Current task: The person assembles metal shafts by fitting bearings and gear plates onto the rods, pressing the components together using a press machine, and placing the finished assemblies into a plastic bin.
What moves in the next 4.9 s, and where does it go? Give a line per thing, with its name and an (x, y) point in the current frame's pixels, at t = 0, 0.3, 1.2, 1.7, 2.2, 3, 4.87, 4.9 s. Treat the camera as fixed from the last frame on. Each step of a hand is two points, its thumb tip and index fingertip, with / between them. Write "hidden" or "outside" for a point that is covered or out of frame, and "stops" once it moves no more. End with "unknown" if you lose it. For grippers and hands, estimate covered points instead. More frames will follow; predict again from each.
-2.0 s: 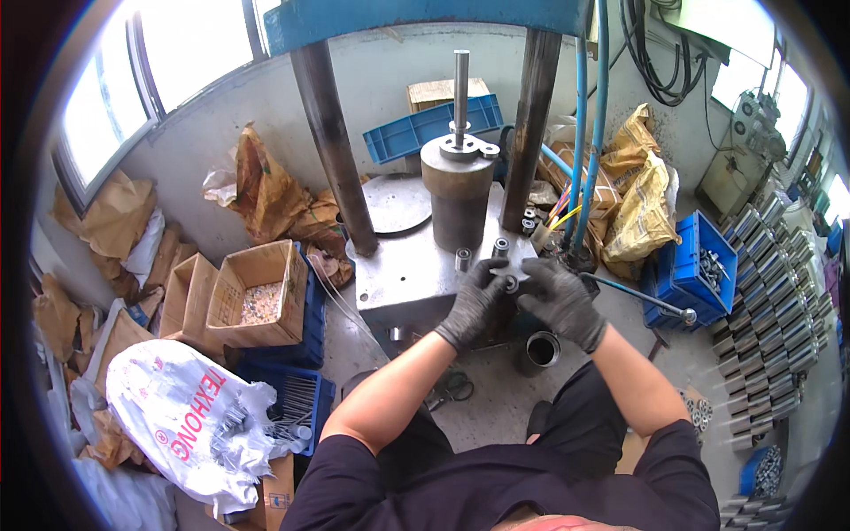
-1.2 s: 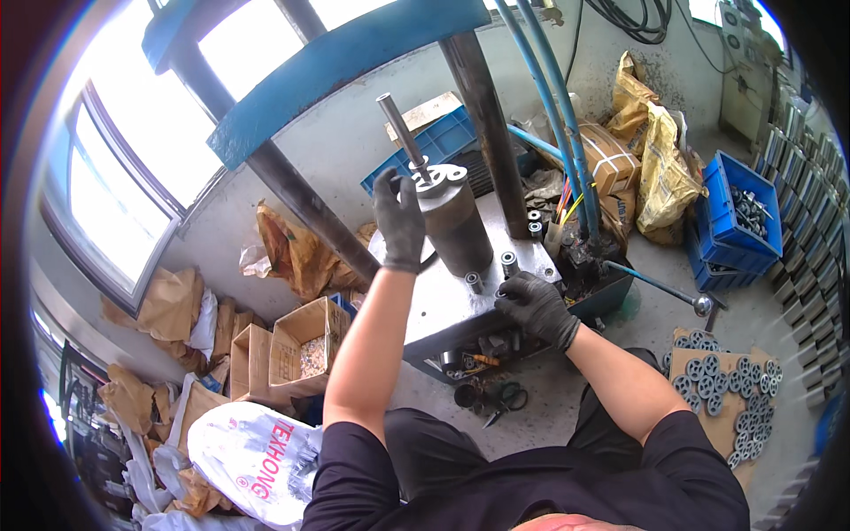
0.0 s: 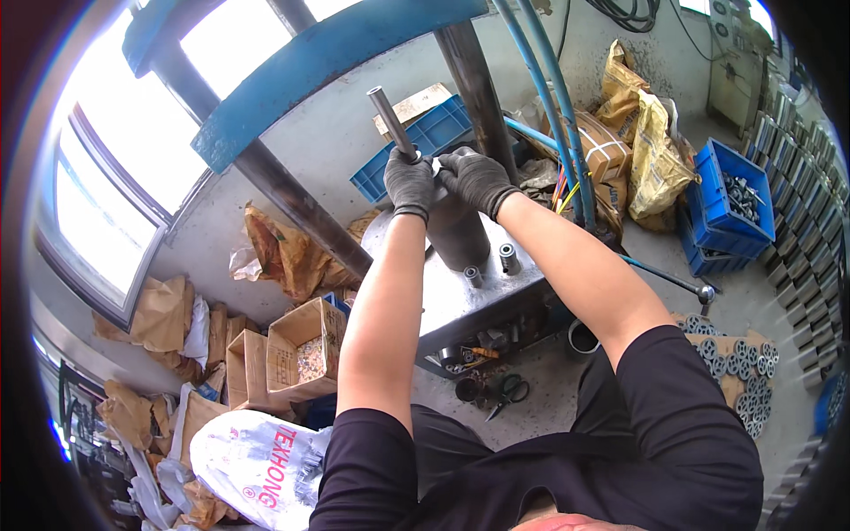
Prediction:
steel shaft with gear wheel: (413, 163) (381, 155) (407, 147) (406, 150) (406, 141) (428, 131) (428, 139) (428, 139)
long steel sleeve tube: (390, 121) (313, 172) (339, 125) (334, 132) (337, 115) (398, 65) (391, 77) (391, 77)
blue press lever with ball knob: (663, 275) (663, 275) (663, 275) (643, 248) (623, 205) (631, 208) (637, 273) (635, 271)
left hand: (426, 160)/(413, 151) (381, 142)/(355, 145) (405, 128)/(388, 131) (400, 135)/(383, 136) (402, 127)/(388, 128) (441, 113)/(415, 105) (428, 111)/(411, 108) (428, 111)/(411, 108)
right hand: (442, 171)/(443, 160) (439, 173)/(440, 159) (556, 248)/(547, 237) (663, 227)/(667, 224) (608, 120)/(609, 114) (623, 134)/(620, 123) (670, 318)/(664, 308) (670, 302)/(665, 292)

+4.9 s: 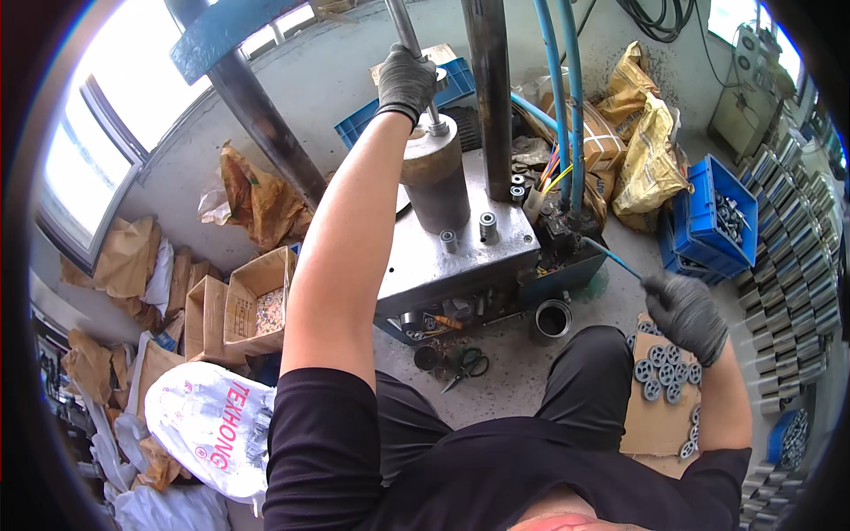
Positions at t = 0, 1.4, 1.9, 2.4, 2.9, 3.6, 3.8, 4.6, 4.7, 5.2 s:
blue press lever with ball knob: (619, 262) (623, 276) (622, 273) (623, 273) (627, 218) (622, 278) (619, 267) (622, 275) (621, 271) (628, 218)
right hand: (652, 299)/(648, 288) (649, 336)/(643, 324) (649, 329)/(643, 315) (649, 330)/(643, 315) (655, 145)/(651, 132) (647, 339)/(644, 334) (648, 317)/(644, 309) (648, 331)/(643, 320) (647, 329)/(642, 317) (653, 145)/(651, 136)

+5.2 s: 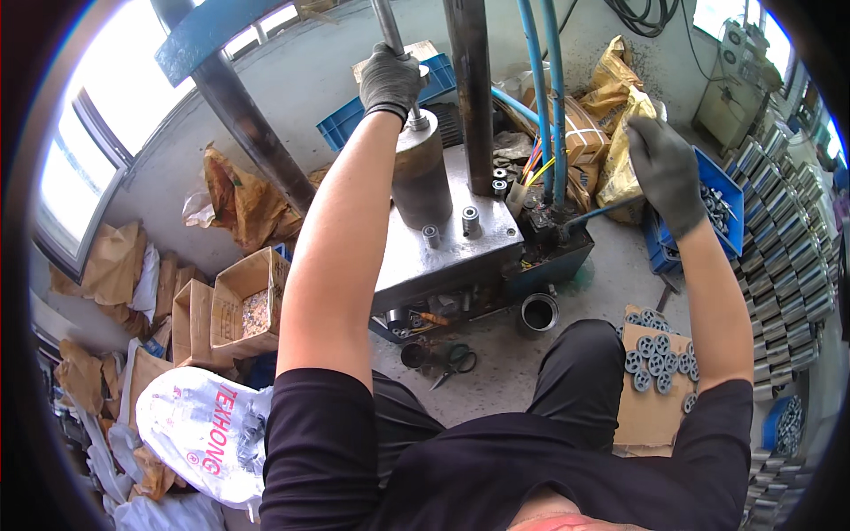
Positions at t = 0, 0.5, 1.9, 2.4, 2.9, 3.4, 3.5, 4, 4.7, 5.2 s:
steel shaft with gear wheel: (409, 88) (407, 143) (475, 332) (639, 372) (639, 508) hidden hidden hidden hidden hidden
long steel sleeve tube: (386, 23) (299, 137) (407, 248) stops
blue press lever with ball knob: (611, 208) (605, 189) (622, 252) stops
left hand: (414, 61)/(398, 57) (411, 130)/(396, 120) (468, 305)/(471, 291) (445, 296)/(447, 282) (472, 324)/(474, 311) (467, 314)/(471, 301) (432, 303)/(434, 287) (318, 430)/(317, 427) (361, 453)/(361, 463) (369, 464)/(368, 461)
right hand: (635, 135)/(633, 126) (616, 101)/(617, 96) (488, 312)/(471, 324) (668, 371)/(643, 354) (652, 509)/(657, 505) (636, 482)/(639, 482) (645, 465)/(646, 468) (613, 283)/(615, 284) (541, 296)/(538, 294) (531, 307)/(531, 301)

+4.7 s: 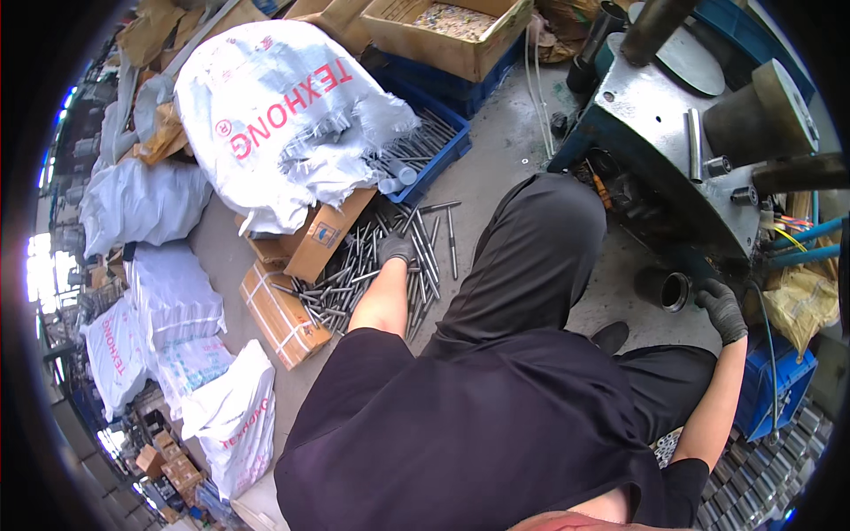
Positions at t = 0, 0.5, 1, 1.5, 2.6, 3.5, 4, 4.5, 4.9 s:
steel shaft rod: hidden hidden (495, 86) (703, 195) (725, 223) (649, 437) (645, 430) (647, 426) (642, 413)
left hand: (411, 231)/(399, 238) (409, 246)/(410, 242) (508, 111)/(523, 96) (696, 214)/(695, 216) (701, 237)/(697, 236) (634, 283)/(647, 273) (620, 272)/(630, 261) (618, 274)/(630, 264) (614, 275)/(625, 265)
right hand: (702, 295)/(698, 289) (695, 296)/(695, 291) (743, 234)/(748, 228) (733, 199)/(743, 187) (732, 216)/(713, 210) (660, 445)/(655, 438) (653, 425)/(650, 424) (651, 417)/(651, 418) (644, 405)/(644, 412)

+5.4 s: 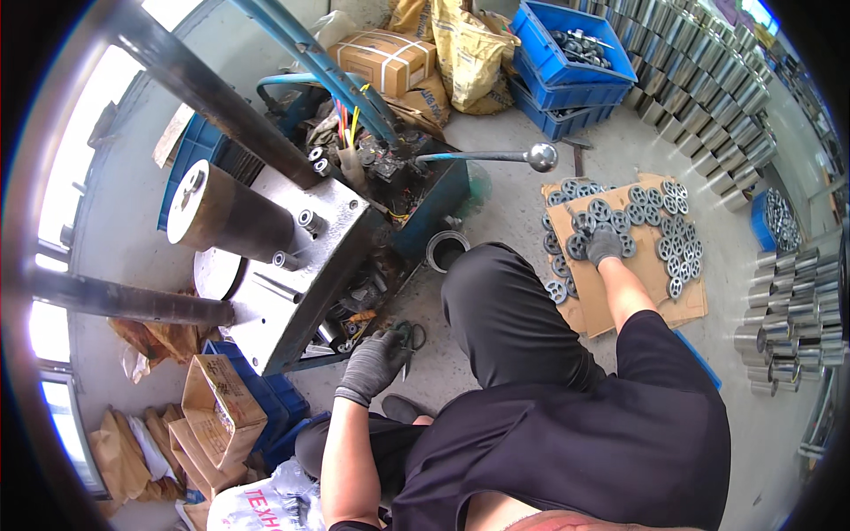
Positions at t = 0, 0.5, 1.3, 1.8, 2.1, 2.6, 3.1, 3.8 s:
blue press lever with ball knob: (481, 155) (481, 155) (481, 155) (481, 155) (481, 155) (481, 155) (481, 155) (454, 156)
steel shaft rod: (582, 226) (589, 250) (573, 273) (563, 287) (560, 287) (461, 192) (342, 302) (346, 306)
spoked metal gear wheel: hidden (585, 265) hidden hidden hidden (488, 220) (396, 316) (402, 323)
small steel bearing: hidden hidden hidden hidden hidden (459, 190) (324, 294) (337, 302)
left hand: (407, 354)/(399, 338) (405, 352)/(401, 337) (407, 346)/(401, 330) (412, 355)/(409, 339) (409, 355)/(404, 341) (405, 309)/(393, 289) (368, 301)/(372, 298) (379, 307)/(386, 305)
right hand: (590, 238)/(597, 224) (599, 266)/(600, 260) (585, 272)/(590, 267) (574, 286)/(580, 275) (576, 307)/(569, 293) (472, 222)/(469, 208) (411, 264)/(398, 257) (484, 174)/(466, 123)

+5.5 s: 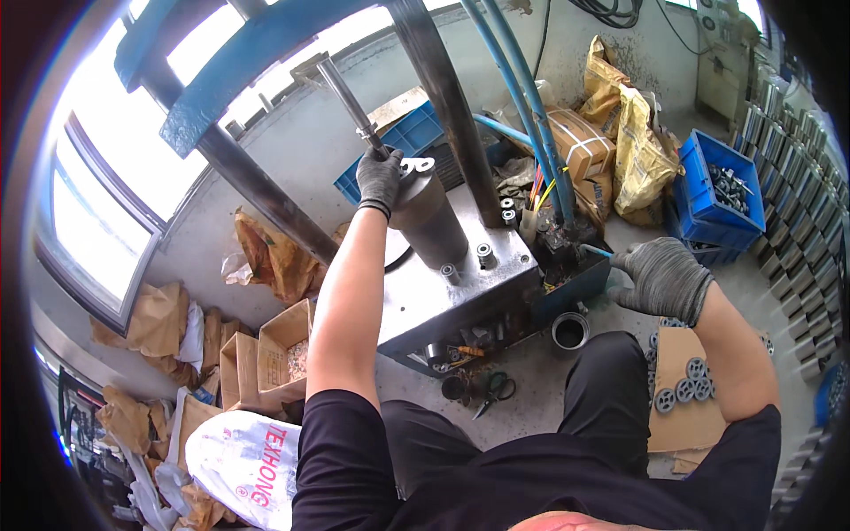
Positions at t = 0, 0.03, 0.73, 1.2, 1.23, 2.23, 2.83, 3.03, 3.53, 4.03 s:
long steel sleeve tube: (344, 93) (345, 96) (358, 101) (362, 97) (361, 98) (371, 101) stops
blue press lever with ball knob: (606, 254) (605, 254) (621, 282) (619, 278) (618, 278) (618, 277) (619, 276) (614, 270) (607, 220) (624, 282)
small steel bearing: (367, 131) (368, 133) (377, 141) stops
left hand: (399, 154)/(393, 154) (400, 155)/(394, 155) (399, 149)/(393, 151) (390, 148)/(370, 134) (390, 148)/(370, 135) (398, 149)/(372, 136) (400, 150)/(374, 137) stops
right hand: (615, 296)/(625, 267) (617, 297)/(626, 269) (643, 346)/(644, 338) (641, 335)/(641, 320) (641, 335)/(641, 320) (643, 332)/(649, 327) (644, 329)/(643, 321) (647, 302)/(642, 294) (617, 145)/(609, 130) (653, 346)/(649, 342)

